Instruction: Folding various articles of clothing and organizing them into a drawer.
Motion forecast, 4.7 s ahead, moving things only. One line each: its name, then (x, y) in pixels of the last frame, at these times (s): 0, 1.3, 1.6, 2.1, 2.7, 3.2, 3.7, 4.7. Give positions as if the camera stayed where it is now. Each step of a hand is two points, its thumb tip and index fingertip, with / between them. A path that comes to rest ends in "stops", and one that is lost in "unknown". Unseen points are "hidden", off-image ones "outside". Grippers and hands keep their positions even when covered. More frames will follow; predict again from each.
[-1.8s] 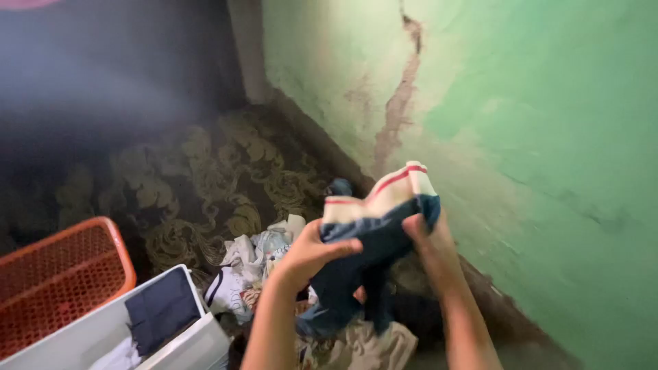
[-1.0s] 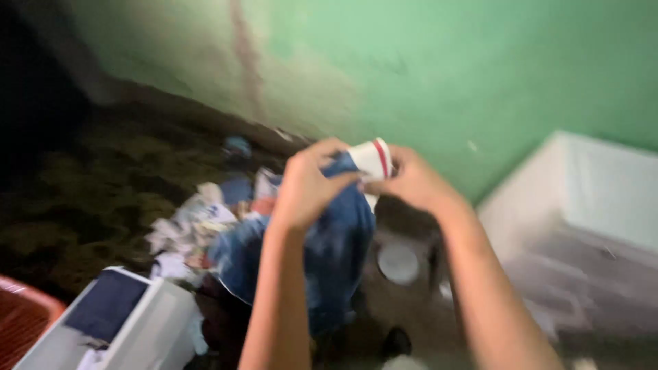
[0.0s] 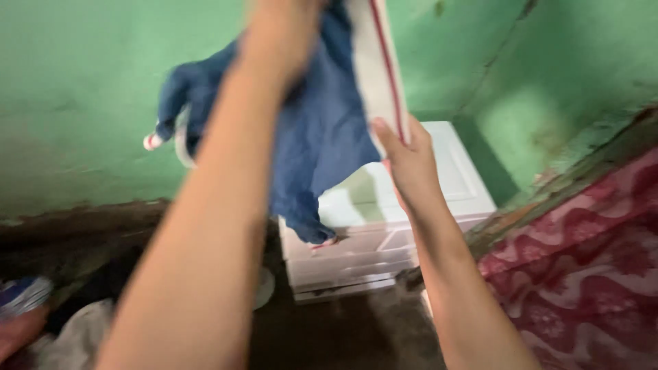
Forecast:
blue polo shirt with red-striped cream trim: (314, 118) (389, 111) (415, 79) (433, 53) outside (388, 154) (387, 142) (393, 146)
right hand: (376, 128)/(372, 118) (481, 27)/(477, 31) (517, 0)/outside outside outside (466, 196)/(461, 187) (459, 149)/(458, 149) (456, 158)/(457, 142)

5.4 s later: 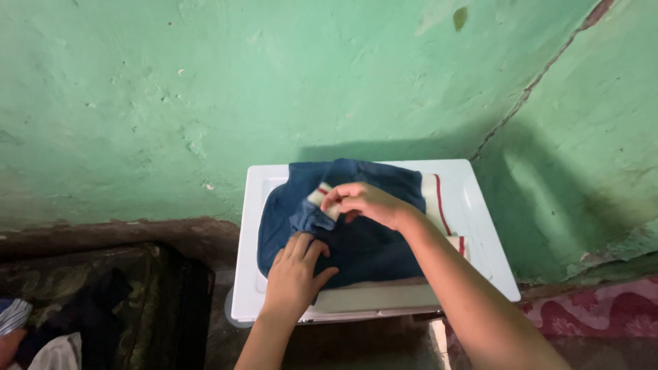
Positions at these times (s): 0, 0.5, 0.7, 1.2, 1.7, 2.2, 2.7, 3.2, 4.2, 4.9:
blue polo shirt with red-striped cream trim: (355, 234) (361, 225) (362, 223) (361, 224) (356, 223) (354, 239) (348, 245) (340, 243) (345, 244) (335, 244)
left hand: (335, 272)/(325, 252) (320, 230)/(319, 223) (309, 175)/(299, 164) (309, 160)/(285, 158) (294, 162)/(290, 154) (295, 220)/(294, 219) (294, 199)/(306, 183) (320, 210)/(322, 196) (263, 200)/(263, 189) (260, 207)/(238, 209)
right hand: (339, 208)/(326, 209) (420, 186)/(419, 181) (430, 174)/(432, 156) (428, 178)/(426, 165) (436, 182)/(433, 169) (456, 223)/(439, 216) (370, 187)/(347, 195) (382, 208)/(395, 198) (428, 233)/(428, 228) (357, 243)/(371, 205)

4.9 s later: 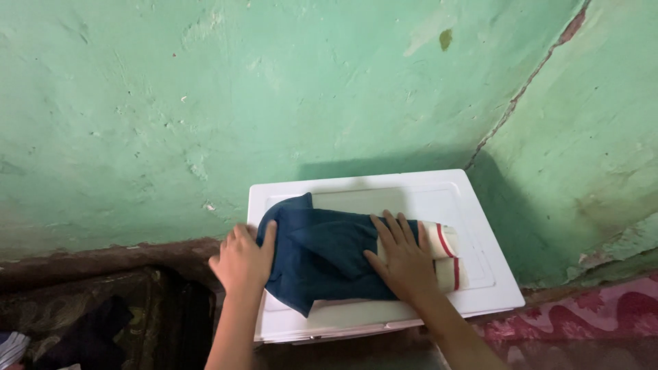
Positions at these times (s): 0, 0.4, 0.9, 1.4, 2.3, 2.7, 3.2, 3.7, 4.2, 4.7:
blue polo shirt with red-striped cream trim: (344, 255) (357, 254) (458, 248) (463, 246) (320, 254) (137, 368) outside outside outside outside
left hand: (271, 222)/(249, 224) (313, 212)/(313, 209) (532, 288)/(522, 257) (422, 224)/(403, 221) (307, 285)/(307, 260) outside outside outside unknown
right hand: (366, 252)/(377, 215) (379, 247)/(378, 215) (511, 225)/(487, 225) (494, 224)/(487, 225) (373, 209)/(370, 212) (224, 258)/(200, 269) (65, 338)/(25, 360) outside unknown

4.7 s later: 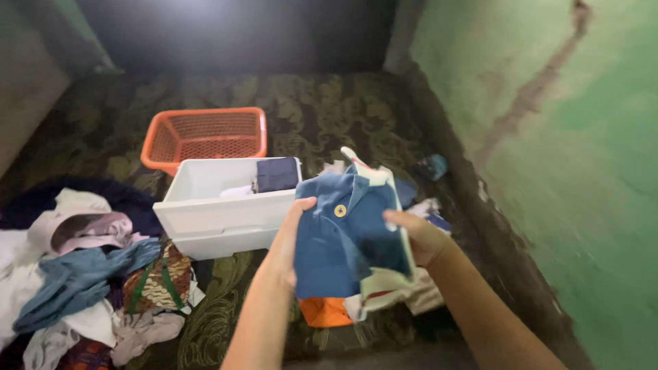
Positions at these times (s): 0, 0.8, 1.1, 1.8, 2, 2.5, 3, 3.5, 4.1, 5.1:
blue polo shirt with red-striped cream trim: (350, 236) (209, 187) (173, 167) (235, 132) (252, 144) (275, 145) (229, 127) stops
small denim button-up shirt: (405, 192) (405, 192) (405, 192) (405, 192) (405, 192) (405, 192) (405, 192) (405, 192) (403, 175) (378, 166)
left hand: (310, 201)/(329, 217) (244, 216)/(248, 221) (224, 205)/(227, 210) (254, 179)/(244, 173) (272, 211)/(266, 193) (282, 200)/(275, 188) (349, 181)/(353, 164) (392, 200)/(392, 195) (394, 206)/(387, 192) (372, 192)/(384, 199)
right hand: (389, 211)/(367, 216) (282, 206)/(277, 219) (257, 212)/(258, 217) (279, 186)/(284, 181) (279, 194)/(287, 171) (280, 191)/(285, 174) (358, 179)/(363, 163) (386, 220)/(387, 212) (403, 196)/(406, 199) (369, 203)/(385, 193)

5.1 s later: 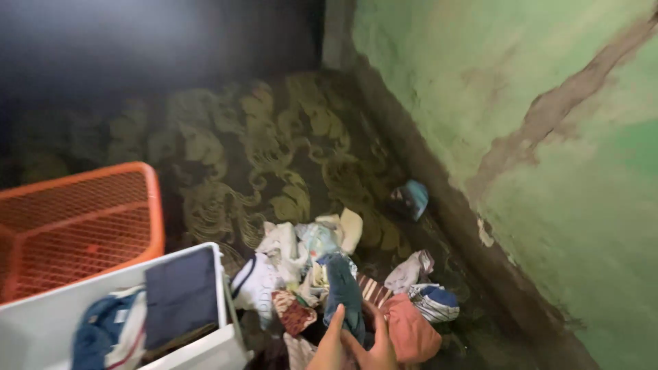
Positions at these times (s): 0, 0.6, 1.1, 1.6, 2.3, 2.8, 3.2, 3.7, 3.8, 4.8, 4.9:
small denim button-up shirt: (342, 293) outside hidden hidden hidden hidden hidden hidden hidden hidden hidden
left hand: (340, 309)/(362, 307) outside unknown
right hand: (341, 335)/(362, 301) outside/(345, 349) outside outside outside unknown

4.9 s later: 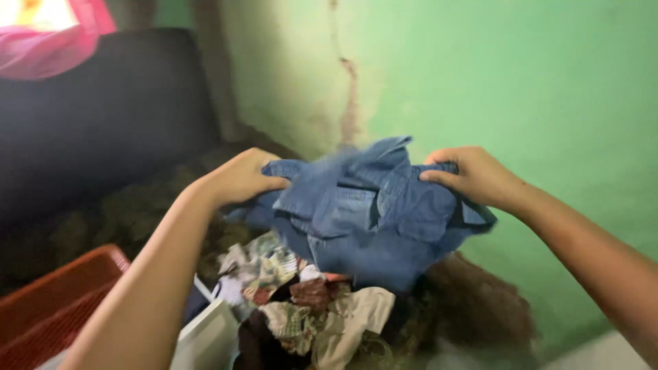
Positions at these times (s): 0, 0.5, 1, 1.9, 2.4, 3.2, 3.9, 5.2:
small denim button-up shirt: (360, 216) (374, 218) (492, 235) outside outside outside hidden outside
left hand: (287, 191)/(291, 183) (341, 146)/(350, 151) (503, 131)/(511, 169) outside outside unknown
right hand: (423, 177)/(428, 171) (500, 196)/(503, 189) outside outside unknown

